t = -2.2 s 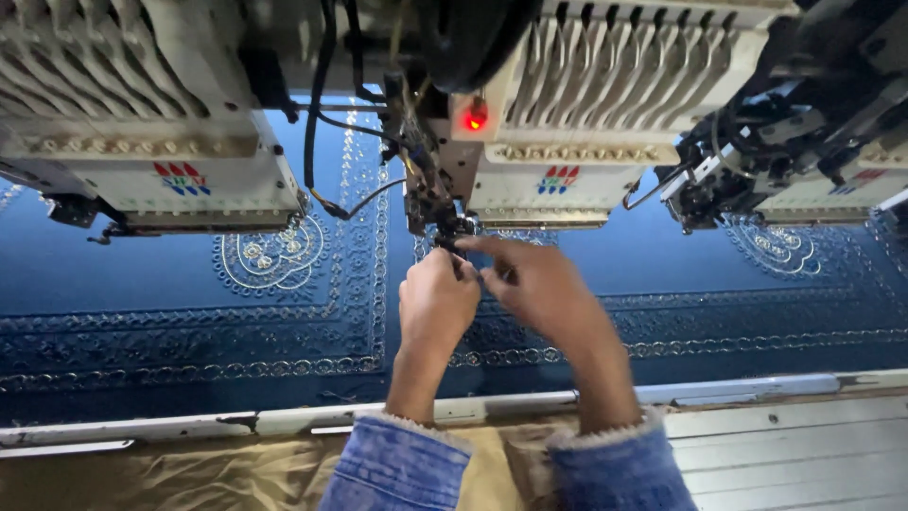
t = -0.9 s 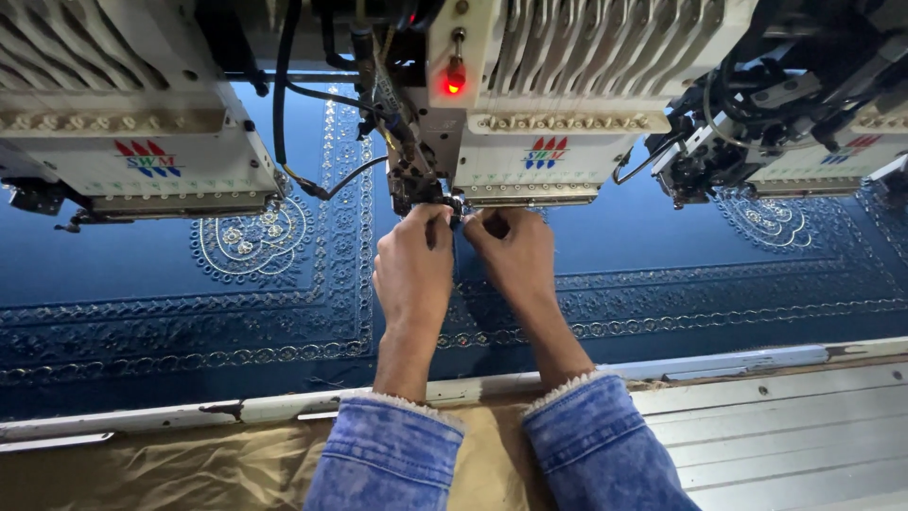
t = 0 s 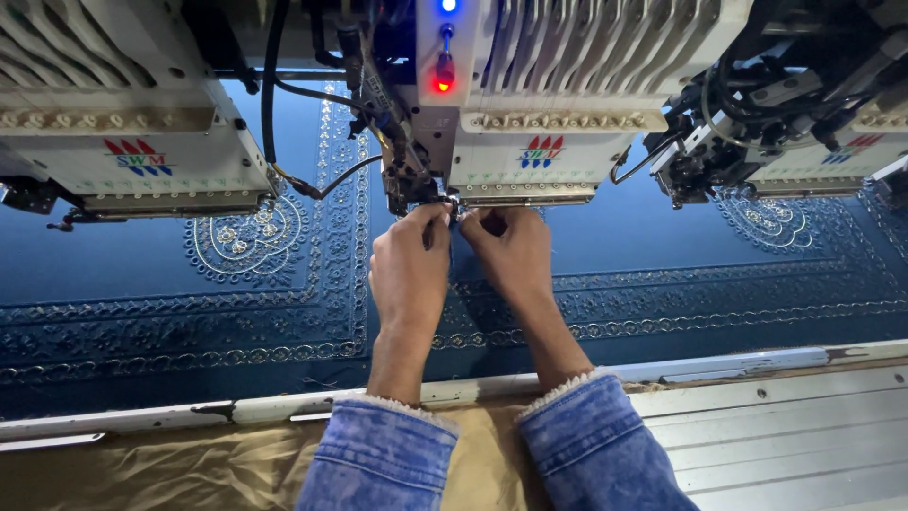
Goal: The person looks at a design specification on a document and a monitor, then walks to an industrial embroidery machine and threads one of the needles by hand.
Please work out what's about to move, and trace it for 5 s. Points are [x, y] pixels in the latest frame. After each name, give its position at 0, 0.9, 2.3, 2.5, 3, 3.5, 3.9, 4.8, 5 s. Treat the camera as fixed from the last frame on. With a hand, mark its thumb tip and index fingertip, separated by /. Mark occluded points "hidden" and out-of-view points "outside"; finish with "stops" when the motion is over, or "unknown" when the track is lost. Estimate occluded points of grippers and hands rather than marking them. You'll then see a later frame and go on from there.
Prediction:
thin embroidery thread: [455, 216] [452, 260] [462, 255] [469, 254] [471, 257] [457, 266] [458, 241] stops
left hand: [440, 220]/[450, 210] [448, 243]/[453, 242] [459, 280]/[473, 278] [451, 269]/[471, 261] [457, 237]/[463, 231] [452, 253]/[462, 247] [437, 234]/[443, 227] [445, 213]/[458, 277] [445, 231]/[461, 260]
right hand: [467, 219]/[475, 235] [453, 280]/[457, 278] [469, 232]/[459, 229] [475, 241]/[470, 240] [498, 293]/[493, 269] [462, 268]/[451, 283] [473, 242]/[471, 251] stops

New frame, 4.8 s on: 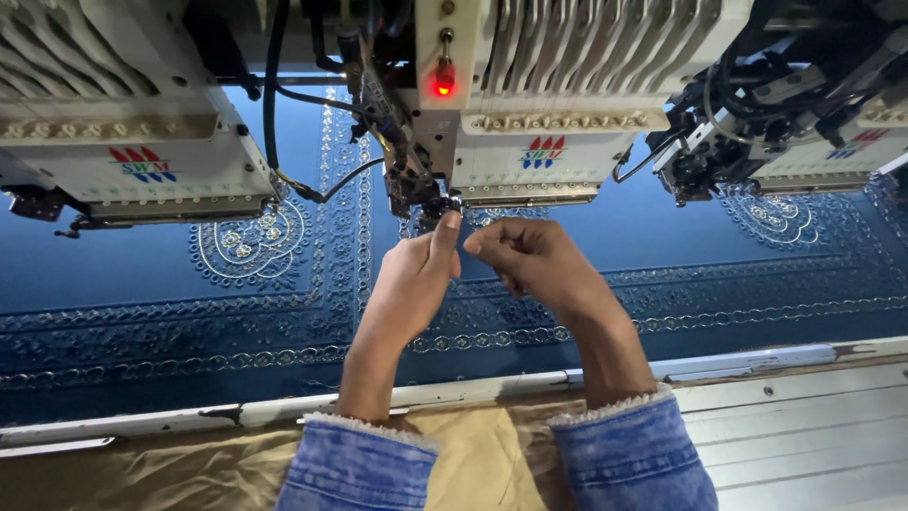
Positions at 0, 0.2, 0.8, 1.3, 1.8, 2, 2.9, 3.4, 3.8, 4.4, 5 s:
thin embroidery thread: [463, 246] [464, 245] [455, 251] [462, 222] [461, 222] [462, 221] [459, 241] [460, 237] [458, 237] [457, 237] [453, 243]
left hand: [447, 212]/[462, 276] [448, 230]/[464, 258] [443, 238]/[448, 250] [427, 224]/[434, 232] [437, 234]/[444, 231] [440, 235]/[445, 231] [445, 225]/[455, 240] [451, 232]/[455, 233] [426, 206]/[440, 244] [449, 233]/[453, 239] [439, 232]/[444, 236]
right hand: [474, 244]/[469, 250] [474, 246]/[468, 253] [460, 249]/[461, 254] [485, 220]/[484, 240] [476, 224]/[478, 234] [478, 225]/[477, 233] [463, 242]/[470, 249] [467, 236]/[469, 240] [470, 240]/[468, 237] [468, 241]/[467, 234] [463, 250]/[462, 246]

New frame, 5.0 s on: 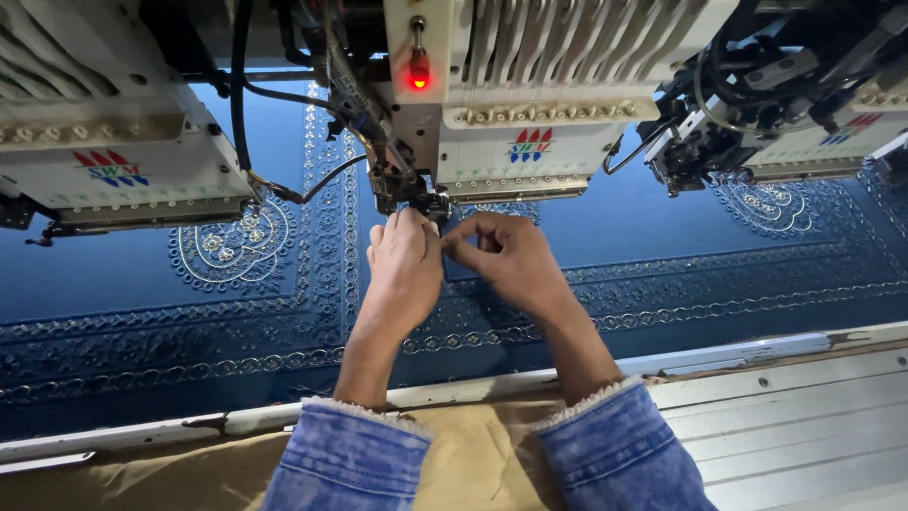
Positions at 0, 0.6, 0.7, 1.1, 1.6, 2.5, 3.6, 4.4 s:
thin embroidery thread: [441, 240] [451, 214] [451, 213] [449, 212] [451, 215] [452, 210] [459, 216] [456, 222]
left hand: [426, 229]/[432, 233] [430, 214]/[433, 216] [428, 218]/[436, 211] [426, 227]/[438, 208] [437, 228]/[441, 197] [442, 206]/[441, 207] [365, 230]/[371, 221] [431, 235]/[430, 229]
right hand: [451, 247]/[451, 243] [464, 218]/[468, 225] [463, 220]/[468, 228] [463, 219]/[469, 229] [464, 213]/[474, 230] [467, 210]/[471, 226] [476, 237]/[463, 219] [474, 230]/[463, 225]

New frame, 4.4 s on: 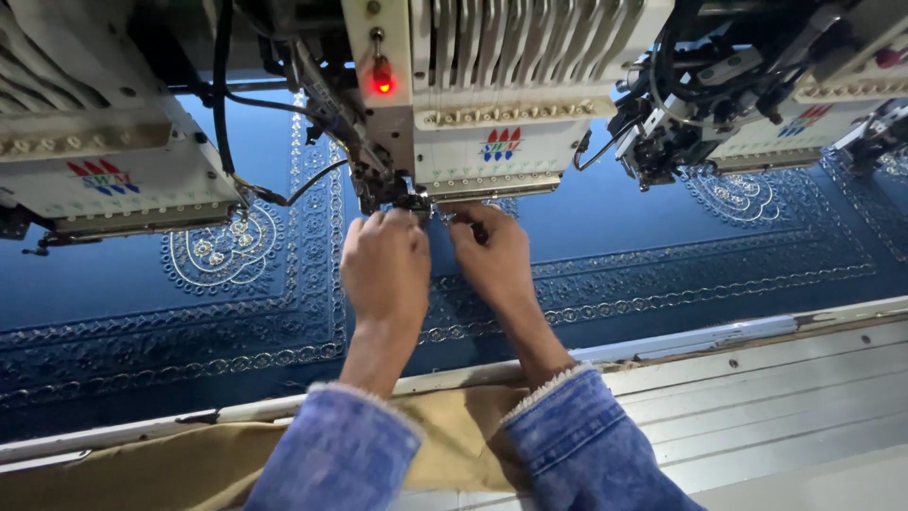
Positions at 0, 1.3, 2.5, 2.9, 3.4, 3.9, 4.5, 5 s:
thin embroidery thread: [438, 217] [442, 243] [438, 252] [439, 245] [428, 241] [448, 265] [467, 269] [425, 246]
left hand: [415, 231]/[414, 225] [427, 285]/[437, 279] [443, 285]/[442, 306] [442, 274]/[444, 300] [411, 270]/[407, 274] [457, 333]/[416, 365] [503, 404]/[455, 431] [434, 332]/[389, 371]
right hand: [455, 224]/[445, 220] [458, 230]/[444, 213] [463, 238]/[443, 214] [463, 248]/[446, 215] [461, 247]/[446, 220] [458, 231]/[440, 216] [477, 212]/[468, 236] [437, 184]/[463, 209]

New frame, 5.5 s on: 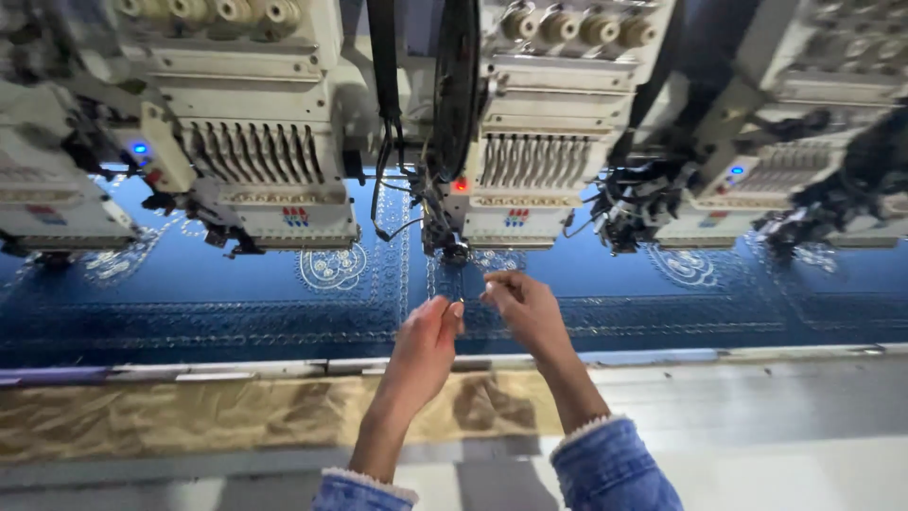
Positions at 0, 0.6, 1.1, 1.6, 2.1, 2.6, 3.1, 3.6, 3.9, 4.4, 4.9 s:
left hand: [456, 306]/[457, 328] outside unknown
right hand: [489, 285]/[483, 279] outside unknown

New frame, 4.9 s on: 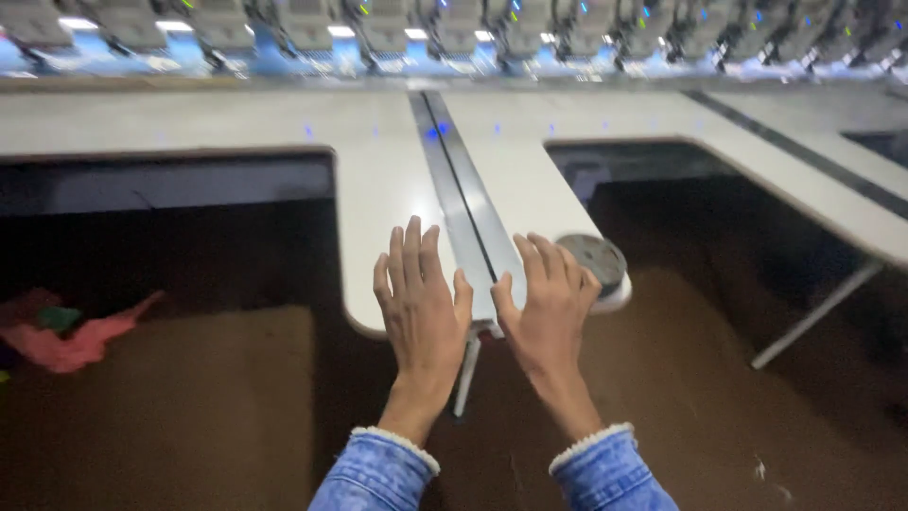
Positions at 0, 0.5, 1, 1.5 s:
left hand: [458, 275]/[435, 228] [260, 83]/[201, 19] [165, 58]/[140, 36] [167, 29]/[152, 21]
right hand: [506, 278]/[516, 238] [319, 110]/[332, 66] [191, 65]/[208, 47] [183, 39]/[195, 30]

